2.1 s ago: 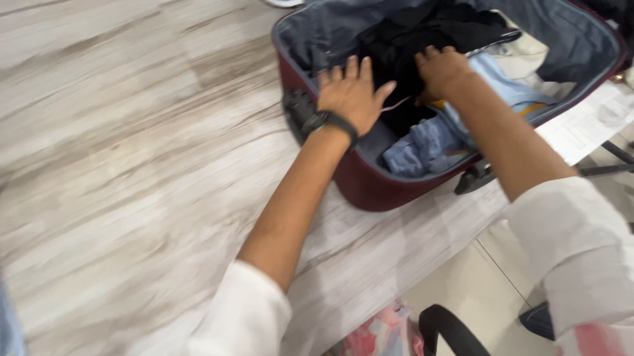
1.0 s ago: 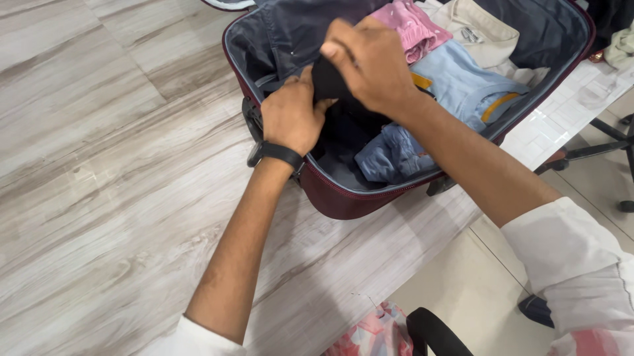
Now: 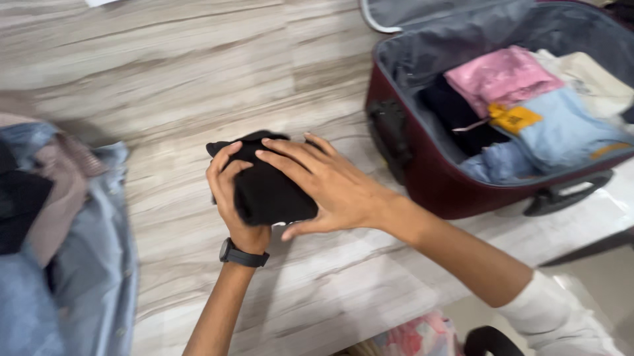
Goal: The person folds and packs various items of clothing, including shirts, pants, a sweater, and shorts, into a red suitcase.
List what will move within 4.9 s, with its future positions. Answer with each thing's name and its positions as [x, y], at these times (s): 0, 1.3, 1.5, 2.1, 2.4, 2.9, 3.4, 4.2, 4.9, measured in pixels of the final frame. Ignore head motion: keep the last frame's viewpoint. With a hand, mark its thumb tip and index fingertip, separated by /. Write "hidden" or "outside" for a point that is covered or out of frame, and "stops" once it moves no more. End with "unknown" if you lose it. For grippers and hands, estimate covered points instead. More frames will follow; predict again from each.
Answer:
black Amazon Pay polo shirt: [269, 183] [260, 187] [259, 187] [257, 185] [256, 185] [258, 185] [259, 182] [247, 169] [242, 175]
left hand: [263, 177]/[252, 164] [252, 190]/[237, 170] [252, 192]/[242, 171] [260, 197]/[253, 187] [259, 193]/[256, 186] [248, 186]/[249, 183] [266, 213]/[266, 205] [254, 190]/[255, 186] [186, 185]/[172, 177]
right hand: [284, 236]/[265, 155] [265, 183]/[268, 170] [265, 187]/[264, 172] [257, 191]/[267, 183] [259, 189]/[264, 184] [274, 180]/[274, 181] [277, 176]/[279, 175] [263, 190]/[263, 184] [306, 154]/[311, 148]

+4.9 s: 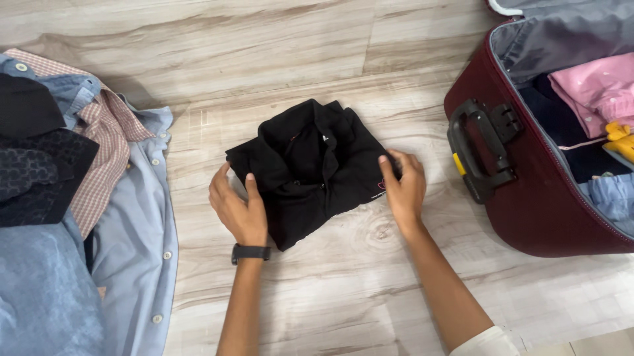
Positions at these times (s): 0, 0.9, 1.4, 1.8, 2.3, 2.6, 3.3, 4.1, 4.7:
black Amazon Pay polo shirt: [312, 170] [317, 181] [334, 226] [353, 224] [375, 233] [383, 283] [376, 233] [356, 196] [340, 247]
left hand: [251, 174]/[236, 163] [275, 192]/[275, 178] [308, 235]/[309, 211] [277, 231]/[278, 212] [99, 92]/[215, 73] [3, 39]/[78, 23] [240, 268]/[256, 212] [83, 133]/[112, 105] [192, 125]/[168, 94]
right hand: [386, 156]/[391, 150] [401, 154]/[387, 159] [382, 243]/[378, 226] [431, 187]/[422, 186] [612, 8]/[574, 36] outside [500, 117]/[484, 106] [593, 84]/[567, 50] [447, 103]/[474, 71]

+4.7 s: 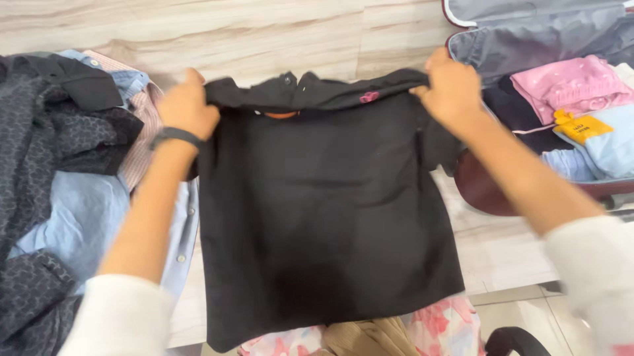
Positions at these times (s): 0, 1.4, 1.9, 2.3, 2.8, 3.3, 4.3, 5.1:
black Amazon Pay polo shirt: [327, 203] [330, 245] [327, 241] [320, 217] [327, 228] [327, 228] [334, 273] [336, 177]
left hand: [215, 108]/[199, 84] [269, 191]/[267, 185] [274, 168]/[266, 168] [247, 159]/[250, 148] [290, 175]/[267, 157] [294, 202]/[270, 183] [332, 193]/[332, 168] [334, 232]/[346, 227]
right hand: [413, 94]/[432, 69] [360, 196]/[365, 174] [347, 156]/[349, 146] [357, 145]/[359, 139] [338, 168]/[351, 144] [349, 196]/[357, 169] [327, 204]/[331, 193] [375, 49]/[333, 57]

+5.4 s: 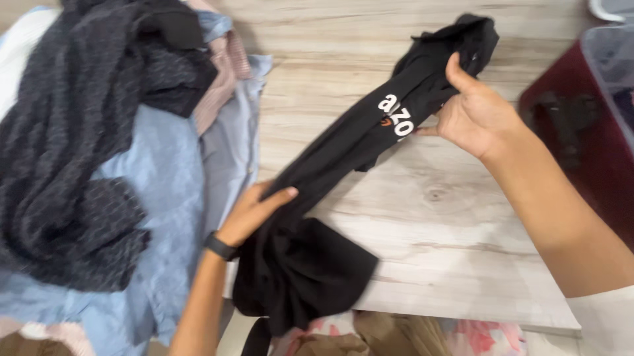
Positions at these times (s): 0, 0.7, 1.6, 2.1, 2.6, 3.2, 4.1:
black Amazon Pay polo shirt: [342, 158] hidden [76, 97] [213, 50] stops
left hand: [291, 191]/[291, 194] [91, 112]/[33, 73] [136, 113]/[116, 78] [337, 151]/[338, 130] outside outside outside

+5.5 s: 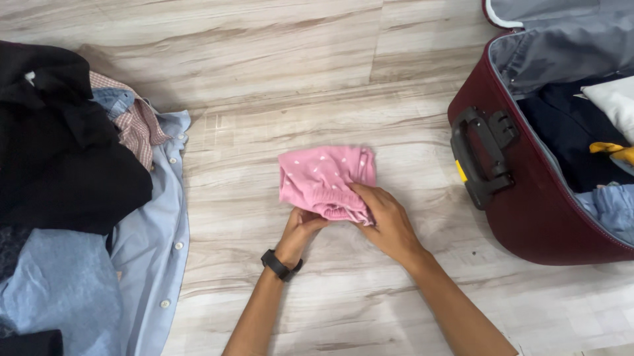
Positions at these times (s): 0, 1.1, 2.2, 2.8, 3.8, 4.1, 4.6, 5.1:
pink heart-print pants: [327, 182] [340, 186] [314, 189] [356, 218] [351, 244] [349, 247] [344, 266] [372, 244]
left hand: [328, 220]/[330, 202] [288, 200]/[261, 172] [256, 196]/[249, 169] [350, 251]/[340, 265] [240, 192]/[222, 189] [231, 195]/[198, 189] [240, 163]/[222, 143] [371, 187]/[345, 151]
right hand: [351, 221]/[351, 182] [402, 175]/[404, 179] [393, 188]/[419, 161] [368, 171]/[346, 155] [321, 255]/[311, 239] [326, 298]/[330, 286] [377, 240]/[371, 243] [413, 200]/[415, 178]

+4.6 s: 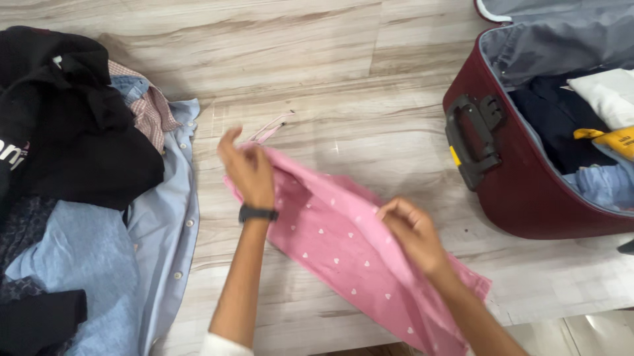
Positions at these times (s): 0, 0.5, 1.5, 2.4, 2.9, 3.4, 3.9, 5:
pink heart-print pants: [352, 242] [377, 224] [338, 239] [313, 213] [286, 224] [131, 223] [154, 215] hidden
left hand: [255, 148]/[240, 129] [376, 173]/[352, 139] [312, 235]/[281, 201] [306, 229]/[284, 202] [246, 258]/[264, 213] [109, 273]/[95, 231] [197, 251]/[174, 225] [577, 101]/[573, 65]
right hand: [382, 219]/[376, 222] [415, 181]/[417, 160] [373, 233]/[378, 207] [348, 143]/[350, 122] [325, 144]/[337, 147] [143, 147]/[162, 117] [269, 199]/[244, 168] [541, 92]/[559, 54]

